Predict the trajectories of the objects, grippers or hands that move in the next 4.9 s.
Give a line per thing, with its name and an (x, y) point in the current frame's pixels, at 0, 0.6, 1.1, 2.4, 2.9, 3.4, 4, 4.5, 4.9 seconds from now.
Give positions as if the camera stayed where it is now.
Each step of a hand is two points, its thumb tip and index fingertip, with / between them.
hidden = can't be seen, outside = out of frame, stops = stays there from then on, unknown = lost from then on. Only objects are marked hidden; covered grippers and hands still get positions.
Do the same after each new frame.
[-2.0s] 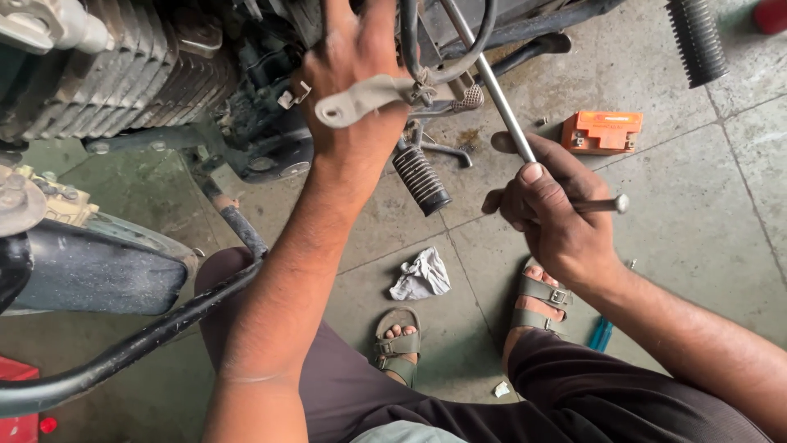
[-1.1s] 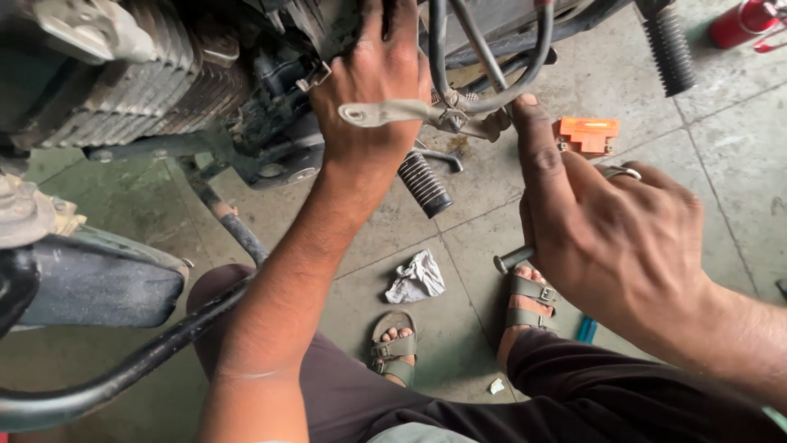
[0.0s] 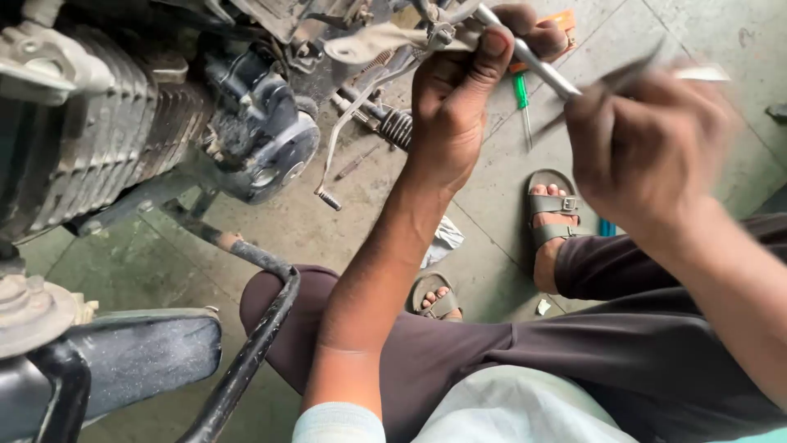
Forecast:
steel T-handle socket wrench: (531, 62) (519, 43) (518, 50) hidden hidden hidden (495, 65) (453, 30) outside
small metal bolt: hidden hidden hidden (482, 60) (446, 41) outside hidden hidden hidden
left hand: (496, 41)/(525, 37) (491, 36)/(519, 33) (486, 38)/(512, 30) (476, 67)/(474, 49) (556, 150)/(543, 158) outside outside outside outside
right hand: (574, 114)/(607, 81) (598, 78)/(579, 114) (568, 84)/(554, 132) unknown

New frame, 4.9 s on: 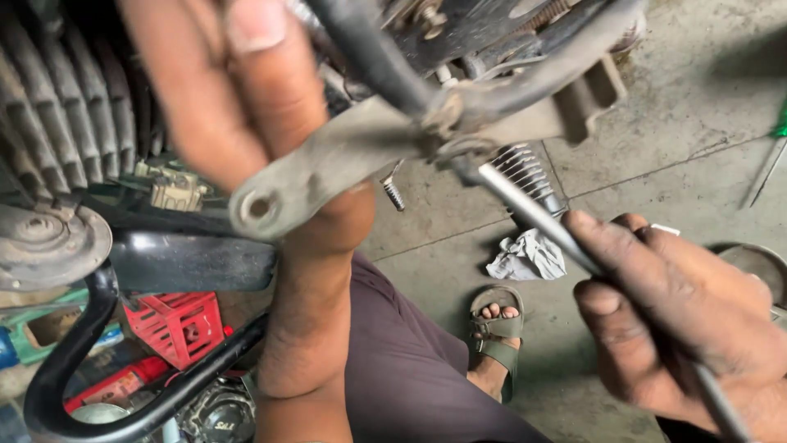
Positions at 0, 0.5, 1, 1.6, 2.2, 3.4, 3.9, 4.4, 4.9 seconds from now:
steel T-handle socket wrench: (514, 197) (520, 174) (547, 182) (509, 191) (467, 220) (313, 377) (341, 409) outside (339, 436)
left hand: (201, 60)/(214, 17) (296, 28)/(239, 20) (351, 46)/(272, 40) (112, 10)/outside (72, 24)/outside (207, 346)/(274, 361) (172, 403)/(272, 398) (217, 412)/(315, 389) outside/(323, 413)
right hand: (593, 280)/(594, 216) (592, 256)/(585, 189) (597, 245)/(600, 175) (568, 324)/(556, 223) (523, 391)/(513, 268) outside outside outside outside

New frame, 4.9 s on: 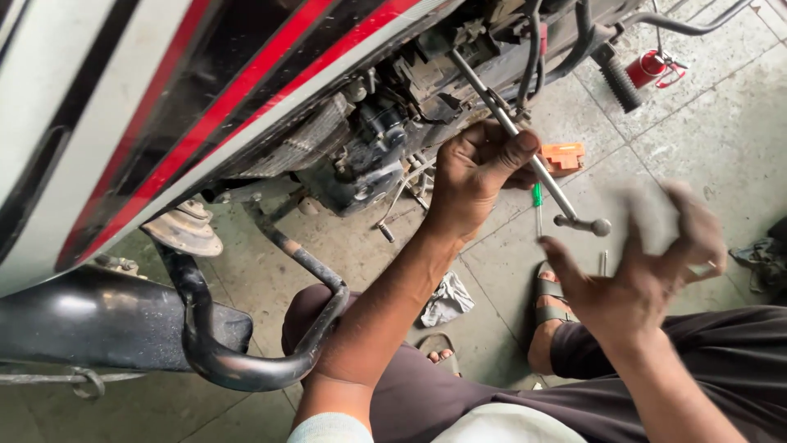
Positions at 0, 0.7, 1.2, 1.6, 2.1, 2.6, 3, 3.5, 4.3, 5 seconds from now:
steel T-handle socket wrench: (531, 160) (532, 165) (526, 156) (530, 149) (531, 152) (522, 138) (536, 156) (524, 152) (555, 169) (585, 223)
left hand: (525, 146)/(528, 150) (529, 149)/(536, 150) (514, 129)/(532, 141) (510, 119)/(531, 131) (505, 117)/(528, 131) (501, 124)/(526, 134) (505, 125)/(527, 133) (505, 126)/(524, 136) (536, 140)/(542, 158) (549, 130)/(542, 146)
right hand: (585, 214)/(559, 226) (586, 228)/(568, 230) (549, 221)/(590, 165) (585, 215)/(613, 198) (593, 190)/(598, 137) (563, 178)/(554, 150) (594, 198)/(606, 163) (550, 203)/(542, 172) (579, 217)/(578, 186) (596, 172)/(599, 143)

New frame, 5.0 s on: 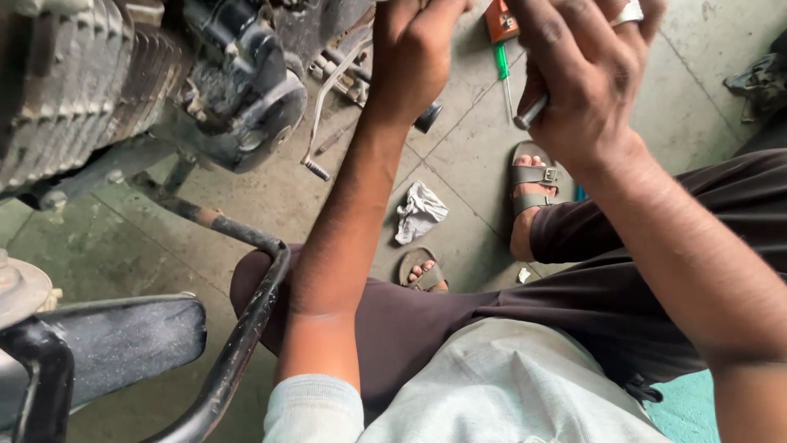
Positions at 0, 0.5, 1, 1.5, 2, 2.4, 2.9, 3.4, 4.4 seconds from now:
steel T-handle socket wrench: (531, 113) (555, 9) (500, 3) (525, 0) (527, 89) (516, 7) (524, 92) outside outside
left hand: outside/(460, 8) outside/(439, 19) outside outside outside outside outside outside (456, 1)/outside
right hand: (530, 31)/outside outside outside outside (539, 81)/outside outside outside (629, 27)/(631, 8) (561, 41)/outside

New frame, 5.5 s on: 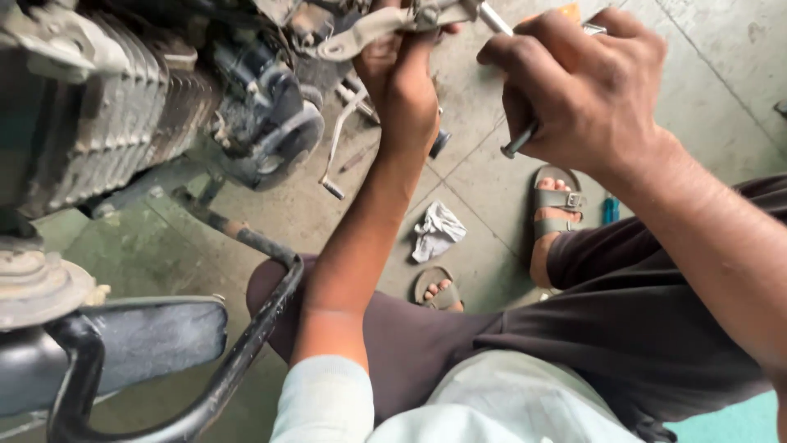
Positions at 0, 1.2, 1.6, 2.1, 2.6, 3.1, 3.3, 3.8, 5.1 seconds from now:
steel T-handle socket wrench: (494, 21) (476, 72) (390, 163) (369, 170) (351, 155) (336, 119) (344, 91) (335, 94) hidden
left hand: (433, 42)/(423, 6) (474, 184)/(451, 98) (323, 107)/(348, 99) (319, 87)/(312, 53) (344, 156)/(327, 114) (436, 272)/(449, 244) (454, 276)/(480, 230) (458, 340)/(477, 246) (151, 201)/(187, 156)
right hand: (510, 75)/(500, 53) (521, 139)/(506, 117) (498, 260)/(473, 230) (456, 215)/(432, 204) (435, 229)/(383, 172) (409, 271)/(395, 210) (397, 283)/(410, 200) (413, 297)/(438, 185) unknown

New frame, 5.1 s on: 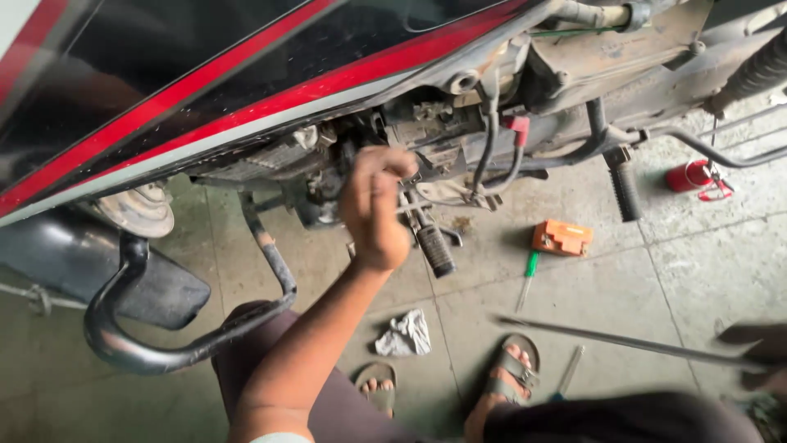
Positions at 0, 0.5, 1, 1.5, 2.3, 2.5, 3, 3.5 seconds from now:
orange motorcycle battery: (562, 237) (562, 237) (562, 237) (562, 237) (562, 237) (522, 228) (506, 262) (499, 274)
grey metal bracket with attached cables: (453, 197) (453, 197) (453, 197) (453, 197) (453, 197) (453, 197) (442, 184) (465, 189)
left hand: (370, 177)/(391, 163) (478, 173)/(451, 129) (483, 172)/(448, 118) (427, 209)/(419, 174) (465, 349)/(464, 342) (500, 289)/(504, 276) (414, 173)/(412, 150) (451, 186)/(457, 176)

